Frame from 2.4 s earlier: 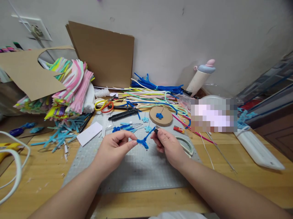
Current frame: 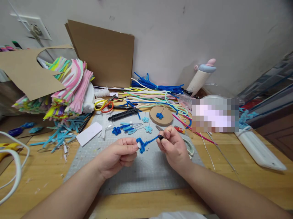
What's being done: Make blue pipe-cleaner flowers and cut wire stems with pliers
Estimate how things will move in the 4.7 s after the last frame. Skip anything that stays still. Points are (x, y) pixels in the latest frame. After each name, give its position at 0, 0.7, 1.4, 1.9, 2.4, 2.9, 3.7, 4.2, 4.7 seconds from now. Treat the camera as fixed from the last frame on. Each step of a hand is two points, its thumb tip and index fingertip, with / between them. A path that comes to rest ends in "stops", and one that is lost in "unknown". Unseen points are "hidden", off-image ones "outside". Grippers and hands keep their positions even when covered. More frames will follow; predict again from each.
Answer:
black lighter: (161, 137) (160, 139) (158, 141) (157, 143) (157, 143) (156, 143) (156, 145) (154, 147) (153, 149)
left hand: (140, 148)/(134, 151) (142, 148)/(139, 148) (142, 149)/(139, 149) stops
right hand: (160, 139)/(167, 139) (159, 141)/(166, 141) (158, 143)/(165, 142) (157, 144)/(164, 144) (156, 144)/(164, 144) (157, 143)/(162, 144) (155, 147)/(163, 146) (153, 147)/(162, 147) (153, 149)/(161, 148)

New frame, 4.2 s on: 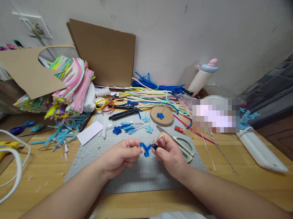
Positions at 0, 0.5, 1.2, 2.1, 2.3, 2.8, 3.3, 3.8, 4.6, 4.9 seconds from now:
dark blue pipe-cleaner flower: (146, 149) (146, 149) (143, 142) (145, 145) (147, 145) (148, 147) (147, 150) stops
black lighter: (155, 147) (154, 148) (153, 143) (151, 144) (152, 142) (152, 145) (155, 146) (160, 155) (161, 156) (161, 153)
left hand: (144, 149)/(141, 150) (144, 150)/(141, 150) (135, 144)/(140, 143) (138, 149)/(141, 149) (138, 147)/(141, 147) (138, 146)/(142, 148) unknown
right hand: (154, 147)/(162, 147) (154, 149)/(162, 148) (152, 145)/(160, 146) (151, 145)/(162, 147) (152, 142)/(162, 145) (153, 146)/(162, 147) (154, 147)/(163, 147) (154, 158)/(163, 152) (154, 159)/(165, 155) (155, 154)/(164, 151)

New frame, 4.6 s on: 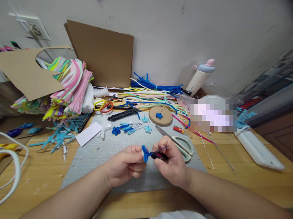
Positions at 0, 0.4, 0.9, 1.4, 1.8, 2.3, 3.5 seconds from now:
dark blue pipe-cleaner flower: (146, 153) (145, 152) (146, 153) (141, 140) (139, 134) (139, 140) (139, 140)
black lighter: (159, 156) (159, 153) (158, 153) (163, 146) (163, 145) (161, 142) (157, 143)
left hand: (145, 154)/(142, 157) (141, 146)/(138, 147) (140, 148)/(140, 149) unknown
right hand: (153, 159)/(163, 155) (153, 154)/(163, 151) (153, 153)/(162, 151) (164, 144)/(167, 146) (166, 141)/(167, 144) (164, 140)/(165, 142) (158, 142)/(160, 143)

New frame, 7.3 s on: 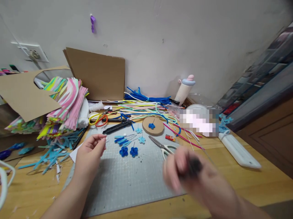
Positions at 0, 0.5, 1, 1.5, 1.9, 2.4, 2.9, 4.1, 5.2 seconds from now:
black lighter: (191, 167) (176, 137) (125, 114) (111, 111) hidden hidden hidden hidden hidden
dark blue pipe-cleaner flower: (124, 151) (124, 151) (124, 151) (124, 151) (124, 151) (124, 151) (128, 150) (128, 149) (129, 147)
dark blue pipe-cleaner flower: (152, 126) (152, 126) (152, 126) (152, 126) (152, 126) (152, 126) (152, 126) (142, 132) (137, 134)
red lighter: (170, 138) (170, 138) (119, 116) hidden hidden hidden hidden hidden hidden
pale green scissors: (164, 148) (164, 148) (164, 148) (164, 148) (164, 148) (163, 151) (169, 166) (165, 170) (165, 170)
left hand: (108, 138)/(106, 137) (108, 139)/(108, 138) (117, 145)/(119, 144) (116, 145)/(118, 144) (114, 143)/(115, 142) (121, 153)/(118, 149) (126, 158)/(126, 149) (118, 141)/(121, 136) (136, 153)/(126, 135)
right hand: (179, 150)/(173, 148) (175, 141)/(173, 136) (125, 119)/(125, 114) (111, 114)/(111, 111) (116, 101)/(115, 98) (166, 156)/(163, 152) (178, 169)/(170, 168) (144, 133)/(142, 130) (140, 149)/(139, 130)

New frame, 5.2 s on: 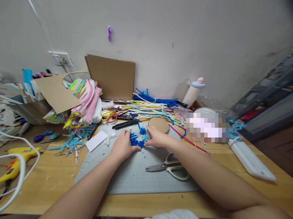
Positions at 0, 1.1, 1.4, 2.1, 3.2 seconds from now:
dark blue pipe-cleaner flower: (143, 131) (143, 138) (142, 138) hidden hidden
bunch of blue pipe-cleaner buds: (133, 137) (134, 140) (133, 142) (156, 121) (155, 123)
left hand: (140, 148)/(132, 131) (138, 149)/(137, 140) (136, 149)/(136, 141) (156, 122)/(154, 118) (149, 124)/(151, 121)
right hand: (145, 146)/(144, 128) (141, 145)/(142, 140) (142, 144)/(143, 141) (163, 126)/(161, 120) (158, 114)/(157, 112)

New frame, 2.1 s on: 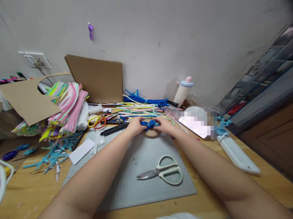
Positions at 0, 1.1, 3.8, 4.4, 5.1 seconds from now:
long thin stem wires: hidden hidden hidden (127, 80) (120, 83)
left hand: (147, 125)/(145, 121) (140, 128)/(142, 124) (127, 156)/(132, 144) (119, 142)/(126, 149) (125, 145)/(130, 148)
right hand: (155, 128)/(152, 122) (148, 117)/(148, 114) unknown

